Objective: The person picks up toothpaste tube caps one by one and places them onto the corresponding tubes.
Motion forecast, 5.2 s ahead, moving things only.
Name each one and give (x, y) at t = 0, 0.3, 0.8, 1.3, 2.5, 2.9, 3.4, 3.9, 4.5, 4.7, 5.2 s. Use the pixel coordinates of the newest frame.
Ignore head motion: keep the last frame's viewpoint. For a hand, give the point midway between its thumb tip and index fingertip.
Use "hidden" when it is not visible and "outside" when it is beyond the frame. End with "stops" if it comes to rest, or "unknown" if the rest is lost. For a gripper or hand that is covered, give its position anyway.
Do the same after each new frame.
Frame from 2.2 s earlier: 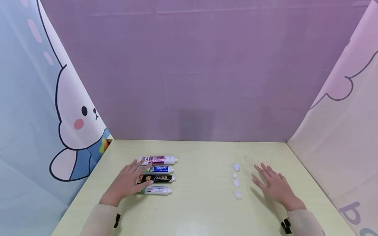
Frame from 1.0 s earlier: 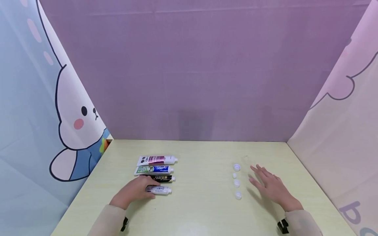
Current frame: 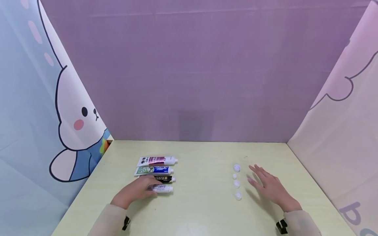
white and green toothpaste tube: (157, 189) (158, 187) (166, 184) (173, 183) (186, 182) stops
white toothpaste cap: (239, 195) (239, 195) (239, 195) (239, 195) (239, 195) (239, 195) (238, 195) (238, 194) (234, 191) (232, 189) (224, 186)
left hand: (158, 190) (160, 187) (168, 185) (175, 185) (188, 184) stops
right hand: (249, 174) (248, 174) (246, 178) (243, 181) (236, 193) (235, 195) (235, 197) (235, 196) (232, 192) (229, 191) (222, 189)

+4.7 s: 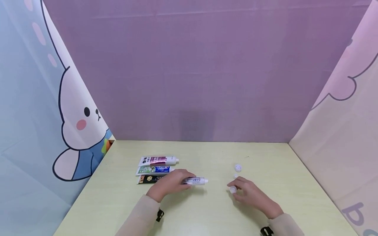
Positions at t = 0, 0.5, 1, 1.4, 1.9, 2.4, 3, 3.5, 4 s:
white toothpaste cap: (233, 189) (225, 186) (219, 183) (217, 183) (212, 182) stops
right hand: (230, 191) (223, 189) (218, 185) (215, 185) (210, 184) (208, 184) (208, 181) (209, 183) (208, 184)

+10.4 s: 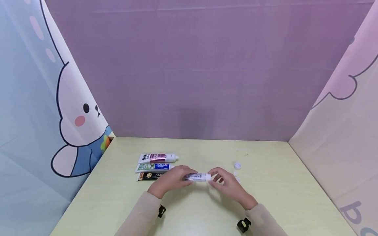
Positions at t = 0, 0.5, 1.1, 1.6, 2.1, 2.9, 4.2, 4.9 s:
white and green toothpaste tube: (190, 177) (190, 177) (190, 178) (190, 178) (191, 181) (194, 187) (196, 192) (195, 192)
white toothpaste cap: (209, 177) (208, 177) (209, 178) (209, 178) (210, 179) (212, 187) (214, 192) (214, 192)
right hand: (208, 179) (206, 178) (207, 180) (208, 181) (208, 181) (210, 190) stops

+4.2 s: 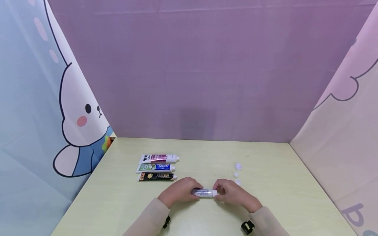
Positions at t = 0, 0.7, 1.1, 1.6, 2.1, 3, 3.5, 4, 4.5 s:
left hand: (200, 196) (196, 190) (186, 181) (173, 177) (166, 178) (164, 179) (165, 177) (166, 176) (168, 174)
right hand: (213, 196) (214, 193) (218, 190) (224, 187) (227, 185) (230, 183) (233, 182) (235, 180) (236, 182)

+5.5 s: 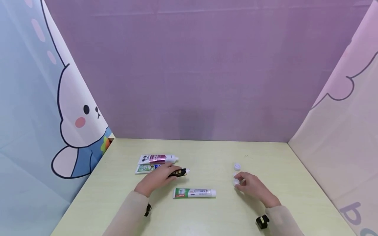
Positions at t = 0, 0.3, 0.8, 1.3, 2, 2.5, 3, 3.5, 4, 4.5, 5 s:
black toothpaste tube: (172, 174) (176, 174) (185, 174) (188, 174) (191, 174) (192, 174) (193, 174) stops
white toothpaste cap: (237, 182) (237, 182) (237, 182) (236, 181) (228, 179) (223, 179) (219, 177) (215, 176) stops
left hand: (177, 174) (182, 174) (191, 175) (194, 175) (197, 175) (198, 175) (199, 175) stops
right hand: (234, 184) (234, 184) (234, 185) (233, 184) (226, 180) (220, 180) (217, 178) (214, 178) (210, 177) (211, 176) (212, 173)

